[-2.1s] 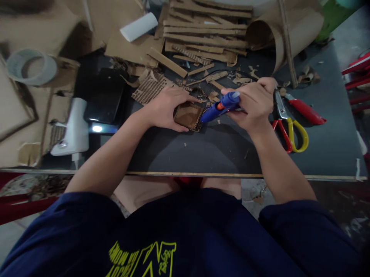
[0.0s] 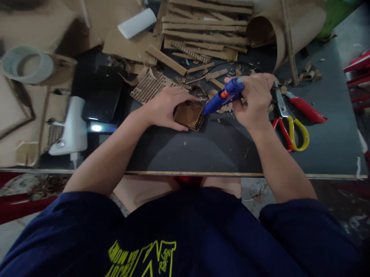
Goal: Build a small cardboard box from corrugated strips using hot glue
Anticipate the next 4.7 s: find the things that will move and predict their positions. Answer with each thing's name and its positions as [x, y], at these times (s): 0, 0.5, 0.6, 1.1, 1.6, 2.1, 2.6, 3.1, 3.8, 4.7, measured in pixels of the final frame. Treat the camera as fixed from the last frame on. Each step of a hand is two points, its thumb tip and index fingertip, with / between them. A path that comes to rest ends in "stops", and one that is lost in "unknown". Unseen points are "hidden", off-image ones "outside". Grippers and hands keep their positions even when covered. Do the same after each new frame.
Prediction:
blue hot glue gun: [225, 95] [225, 97] [225, 98] [237, 84] [243, 75] [236, 86] [241, 85] stops
small square cardboard box: [189, 115] [189, 116] [189, 116] [190, 116] [191, 117] [193, 96] [196, 97] [195, 112] [199, 118] [199, 118]
left hand: [190, 131]/[199, 102] [190, 131]/[200, 101] [190, 131]/[199, 101] [190, 131]/[199, 102] [189, 132]/[199, 101] [198, 121]/[192, 74] [209, 123]/[178, 72] [197, 105]/[194, 88] [201, 108]/[197, 101] [199, 107]/[199, 100]
right hand: [230, 94]/[223, 85] [226, 96]/[222, 84] [228, 95]/[222, 84] [230, 91]/[236, 69] [237, 84]/[276, 53] [231, 86]/[240, 70] [209, 98]/[208, 98] [205, 106]/[204, 102] [206, 109]/[202, 102] [209, 109]/[205, 103]

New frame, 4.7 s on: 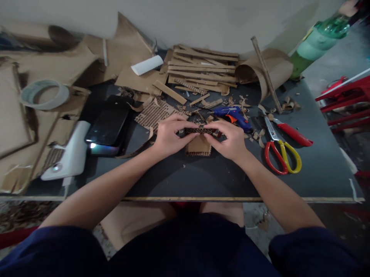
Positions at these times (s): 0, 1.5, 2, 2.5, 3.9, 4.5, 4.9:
left hand: [198, 132]/[198, 126] [198, 133]/[199, 127] [198, 133]/[199, 127] [199, 134]/[199, 125] [200, 135]/[197, 129] [200, 135]/[200, 128] [199, 133]/[190, 101]
right hand: [207, 134]/[203, 129] [206, 135]/[204, 128] [207, 135]/[205, 129] [207, 135]/[204, 129] [204, 136]/[201, 128] [203, 136]/[201, 127] [208, 128]/[208, 121]

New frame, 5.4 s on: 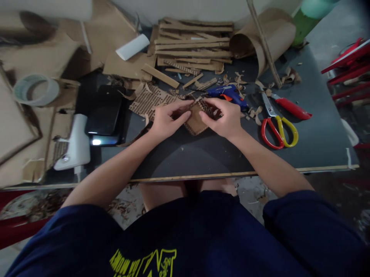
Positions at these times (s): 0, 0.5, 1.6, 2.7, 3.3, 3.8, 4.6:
small square cardboard box: [197, 118] [192, 137] stops
short corrugated cardboard strip: hidden hidden hidden hidden hidden [187, 109] [195, 108]
left hand: [191, 113]/[192, 102] [198, 128]/[199, 111] [195, 123]/[193, 122] [185, 109]/[185, 88] [186, 110]/[186, 98] [185, 109]/[187, 109] [191, 110]/[192, 107]
right hand: [201, 113]/[202, 103] [195, 125]/[212, 132] [198, 118]/[205, 125] [217, 96]/[222, 87] [226, 91]/[232, 79] [195, 119]/[193, 108] [202, 110]/[197, 109]

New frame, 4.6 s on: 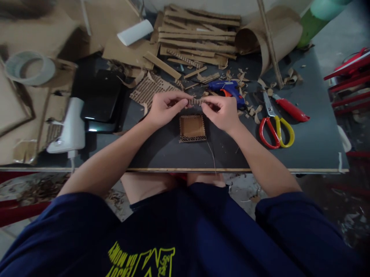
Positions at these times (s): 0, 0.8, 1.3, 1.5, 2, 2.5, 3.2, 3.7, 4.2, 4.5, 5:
small square cardboard box: [193, 128] [193, 128] [193, 128] [193, 127] [191, 126] [196, 123] [198, 122] stops
short corrugated cardboard strip: [195, 101] [192, 118] [191, 117] [191, 115] [193, 114] [197, 112] [196, 110] [196, 106] [196, 115] [193, 106] [152, 78]
left hand: [191, 102]/[192, 99] [190, 121]/[186, 120] [186, 120]/[182, 119] [186, 120]/[185, 116] [184, 117]/[188, 109] [189, 112]/[189, 110] [188, 112]/[187, 112] [191, 105]/[189, 105] [194, 114]/[194, 110] [190, 117]/[192, 100] [166, 73]/[172, 91]
right hand: [203, 104]/[197, 102] [197, 118]/[193, 119] [196, 116]/[192, 117] [195, 115]/[192, 111] [201, 118]/[195, 112] [205, 117]/[199, 111] [204, 112]/[200, 111] [202, 107]/[198, 104] [199, 120]/[197, 107] [200, 111]/[199, 90] [220, 90]/[239, 80]

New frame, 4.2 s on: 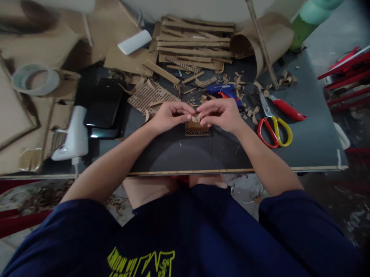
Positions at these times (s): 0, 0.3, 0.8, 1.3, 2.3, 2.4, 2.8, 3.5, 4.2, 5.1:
blue hot glue gun: [224, 91] [224, 91] [224, 91] [224, 81] [220, 84] [220, 85] [211, 93] [207, 95] [206, 97] [211, 94]
short corrugated cardboard strip: [195, 119] [192, 110] [151, 84] hidden hidden hidden hidden hidden hidden hidden
left hand: [194, 118]/[193, 114] [189, 121]/[190, 104] [165, 80]/[171, 96] [167, 81]/[173, 94] [179, 106]/[173, 110] [184, 112]/[173, 113] [189, 125]/[172, 122] stops
right hand: [198, 123]/[195, 110] [199, 114]/[197, 94] [218, 93]/[235, 83] [226, 85]/[231, 95] [218, 95]/[222, 79] [218, 95]/[220, 79] [213, 101]/[213, 87] [213, 103]/[211, 90] [217, 104]/[211, 90] [223, 103]/[215, 88]

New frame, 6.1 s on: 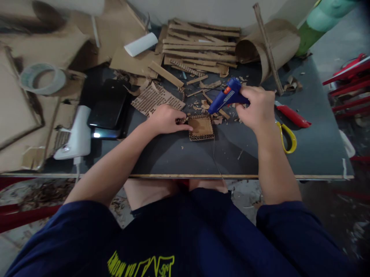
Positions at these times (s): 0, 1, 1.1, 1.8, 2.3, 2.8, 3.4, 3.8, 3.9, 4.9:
blue hot glue gun: [227, 95] [231, 93] [232, 92] [216, 96] [211, 99] [214, 98] [223, 95] [226, 94] [227, 94] [225, 99]
right hand: [236, 104]/[230, 94] [238, 96]/[232, 82] [237, 95]/[234, 81] [221, 103]/[220, 90] [223, 105]/[214, 91] [223, 104]/[216, 91] [232, 101]/[225, 90] [236, 100]/[228, 89] [236, 99]/[228, 89] [231, 100]/[224, 92]

